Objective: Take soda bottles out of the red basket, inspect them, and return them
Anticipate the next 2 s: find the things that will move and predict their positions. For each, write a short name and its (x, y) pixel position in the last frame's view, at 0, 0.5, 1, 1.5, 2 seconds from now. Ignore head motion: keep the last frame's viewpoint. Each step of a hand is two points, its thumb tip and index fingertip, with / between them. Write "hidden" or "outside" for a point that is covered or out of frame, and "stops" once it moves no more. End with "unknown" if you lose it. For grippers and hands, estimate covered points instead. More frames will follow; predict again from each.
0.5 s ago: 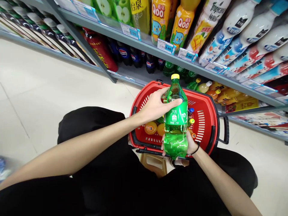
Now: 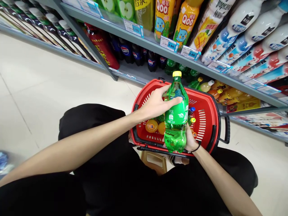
large green Sprite bottle with yellow cap: (176, 113) (168, 112) (167, 105) (174, 102) (176, 106)
left hand: (184, 100)/(181, 92) (177, 92)/(173, 92) (169, 81)/(169, 86) (168, 89)/(167, 89) (166, 98)/(163, 99)
right hand: (184, 119)/(168, 128) (174, 127)/(169, 124) (170, 134)/(178, 117) (183, 118)/(192, 104) (188, 117)/(192, 102)

